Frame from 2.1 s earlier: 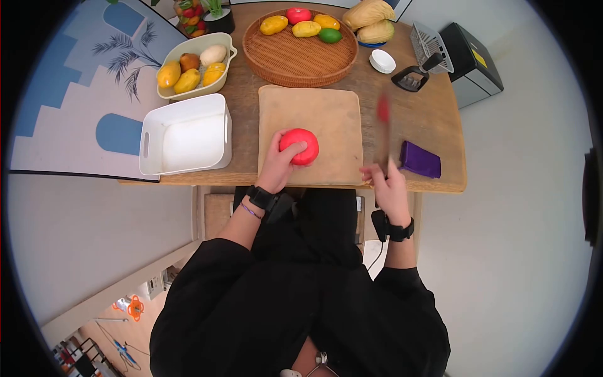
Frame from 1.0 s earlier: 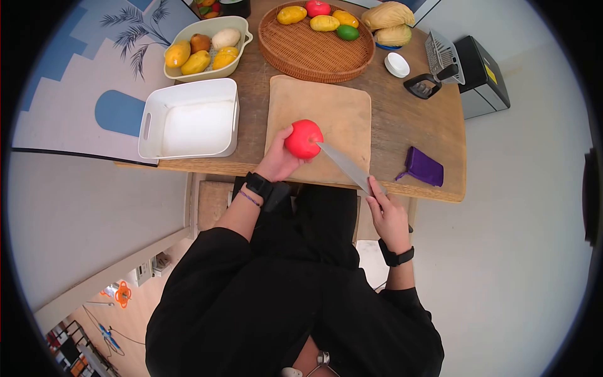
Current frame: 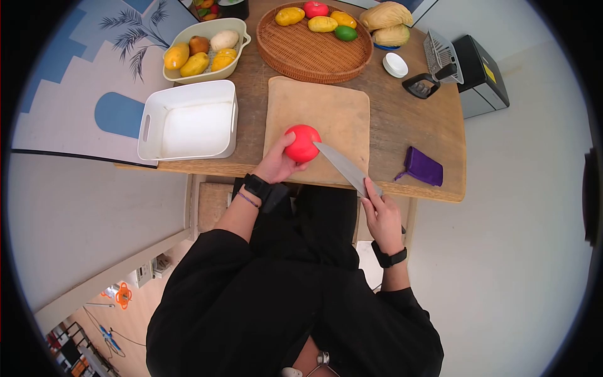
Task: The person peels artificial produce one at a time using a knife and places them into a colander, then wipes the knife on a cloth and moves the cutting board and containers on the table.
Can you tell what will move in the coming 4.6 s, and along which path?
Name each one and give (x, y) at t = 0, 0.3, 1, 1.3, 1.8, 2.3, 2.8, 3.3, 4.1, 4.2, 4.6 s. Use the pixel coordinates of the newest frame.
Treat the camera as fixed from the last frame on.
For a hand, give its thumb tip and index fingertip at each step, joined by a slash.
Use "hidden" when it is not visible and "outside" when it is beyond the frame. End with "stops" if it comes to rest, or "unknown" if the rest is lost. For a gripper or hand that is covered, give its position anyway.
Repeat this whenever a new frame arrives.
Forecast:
large kitchen knife: (352, 173) (352, 173) (351, 173) (352, 173) (349, 171) (340, 169) (333, 158) (339, 158) (316, 151) (309, 141) (311, 122)
left hand: (287, 129)/(307, 132) (288, 126)/(313, 135) (285, 124)/(312, 138) (287, 123)/(314, 136) (293, 129)/(311, 133) (286, 128)/(303, 126) (292, 134)/(307, 129) (298, 136)/(308, 129) (294, 133)/(310, 134) (296, 133)/(311, 133) (301, 139)/(308, 128)
right hand: (363, 200)/(367, 180) (363, 199)/(367, 179) (364, 199)/(367, 179) (363, 199)/(366, 179) (359, 198)/(363, 178) (350, 198)/(355, 178) (346, 191)/(351, 170) (351, 191)/(356, 170) (333, 183)/(337, 157) (325, 177)/(331, 148) (315, 163)/(328, 130)

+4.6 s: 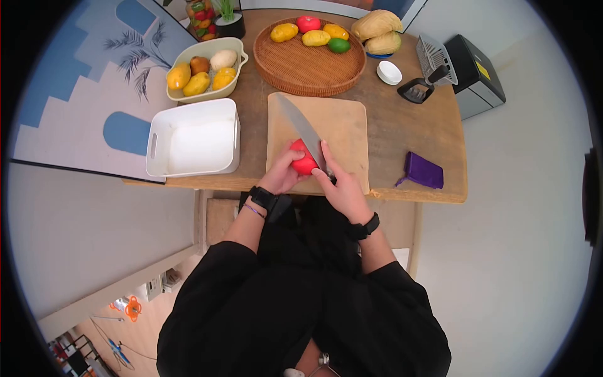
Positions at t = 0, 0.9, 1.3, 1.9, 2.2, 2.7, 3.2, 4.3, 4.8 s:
large kitchen knife: (308, 135) (306, 149) (301, 150) (299, 156) (301, 159) (298, 152) (300, 155) (308, 152) (306, 154)
left hand: (300, 151)/(307, 140) (299, 157)/(311, 146) (298, 156)/(312, 147) (290, 153)/(303, 146) (283, 154)/(300, 150) (297, 147)/(308, 143) (294, 145)/(310, 141) (301, 147)/(312, 143) (301, 154)/(308, 140)
right hand: (314, 174)/(325, 141) (317, 191)/(326, 152) (310, 188)/(323, 153) (308, 193)/(318, 156) (315, 194)/(324, 156) (311, 188)/(321, 152) (313, 187)/(321, 154) (321, 183)/(329, 150) unknown

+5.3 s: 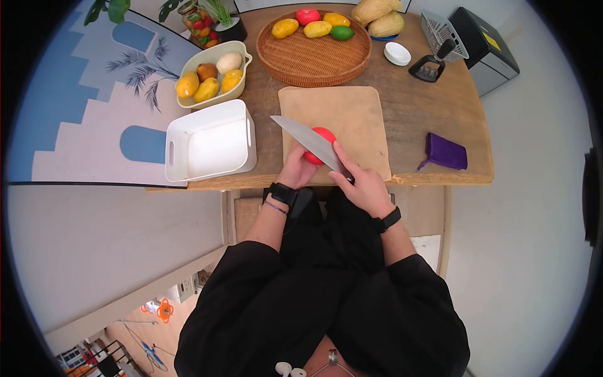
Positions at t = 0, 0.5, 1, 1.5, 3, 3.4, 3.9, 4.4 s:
red artificial apple: (319, 146) (320, 163) (325, 195) (325, 202) (324, 210) stops
large kitchen knife: (317, 145) (315, 165) (317, 212) (318, 215) (325, 224) (328, 226) (326, 221) (325, 222)
left hand: (307, 138)/(319, 128) (306, 153)/(323, 144) (302, 187)/(331, 178) (307, 195)/(330, 185) (307, 204)/(333, 193) stops
right hand: (332, 177)/(337, 143) (332, 199)/(341, 164) (335, 245)/(344, 210) (336, 246)/(346, 213) (343, 254)/(352, 224) stops

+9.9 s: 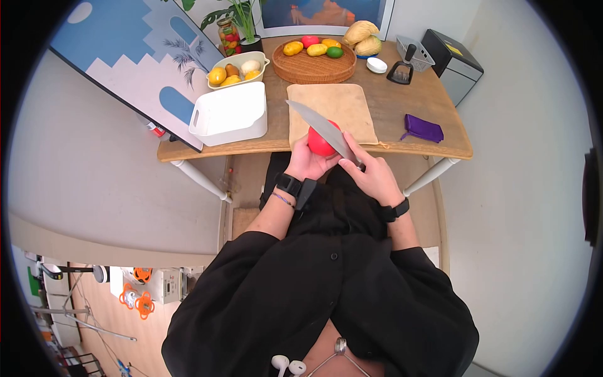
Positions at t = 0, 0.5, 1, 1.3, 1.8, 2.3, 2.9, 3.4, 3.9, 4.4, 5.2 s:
red artificial apple: (324, 139) (329, 137) (331, 143) (333, 144) (332, 147) (332, 149) (332, 146) (334, 144) (330, 151) (332, 148) (327, 149)
left hand: (310, 125)/(333, 126) (314, 127)/(334, 128) (321, 128)/(334, 124) (323, 132)/(343, 136) (322, 127)/(340, 130) (320, 128)/(342, 135) (317, 127)/(339, 131) (320, 129)/(343, 134) (311, 125)/(338, 135) (317, 130)/(336, 131) (314, 126)/(337, 130)

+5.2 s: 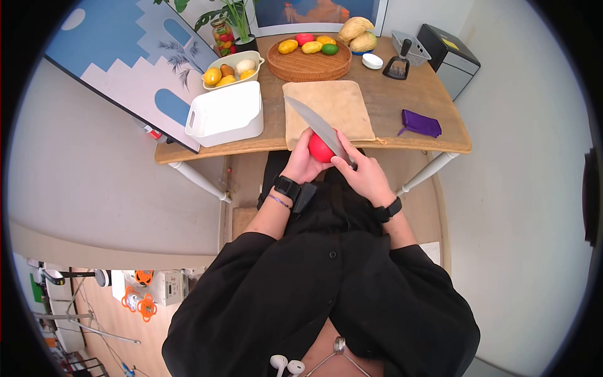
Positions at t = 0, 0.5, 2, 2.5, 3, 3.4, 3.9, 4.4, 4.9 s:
red artificial apple: (323, 146) (328, 146) (319, 141) (314, 135) (312, 135) (312, 138) (316, 136) (317, 140) (322, 152)
large kitchen knife: (323, 128) (324, 125) (317, 129) (332, 122) (316, 124) (309, 138) (301, 145) (337, 118) (327, 124)
left hand: (309, 124)/(333, 127) (313, 127)/(339, 139) (301, 124)/(326, 128) (295, 121)/(321, 127) (294, 122)/(322, 123) (293, 124)/(321, 125) (292, 127)/(319, 126) (299, 126)/(327, 129) (310, 132)/(336, 144)
right hand: (334, 160)/(341, 132) (334, 158)/(341, 129) (331, 162)/(336, 131) (339, 157)/(348, 129) (330, 157)/(338, 129) (329, 169)/(334, 135) (322, 174)/(324, 140) (348, 150)/(355, 124) (347, 158)/(347, 129)

